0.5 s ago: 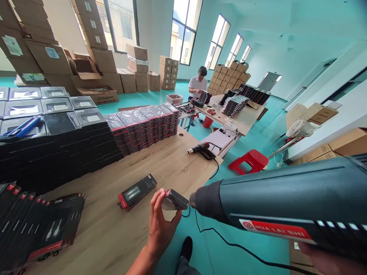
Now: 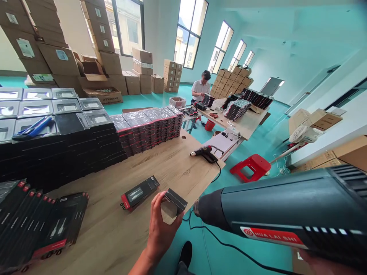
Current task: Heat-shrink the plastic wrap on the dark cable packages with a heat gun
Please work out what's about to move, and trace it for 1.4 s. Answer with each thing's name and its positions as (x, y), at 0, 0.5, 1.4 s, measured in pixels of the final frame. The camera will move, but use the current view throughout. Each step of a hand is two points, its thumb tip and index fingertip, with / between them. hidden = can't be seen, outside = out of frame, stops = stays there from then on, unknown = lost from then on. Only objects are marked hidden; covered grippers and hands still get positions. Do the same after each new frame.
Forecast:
dark plastic-wrapped cable package: (173, 205) (130, 204) (145, 191)
left hand: (178, 209)/(164, 193) (137, 207)/(118, 193) (144, 196)/(138, 183)

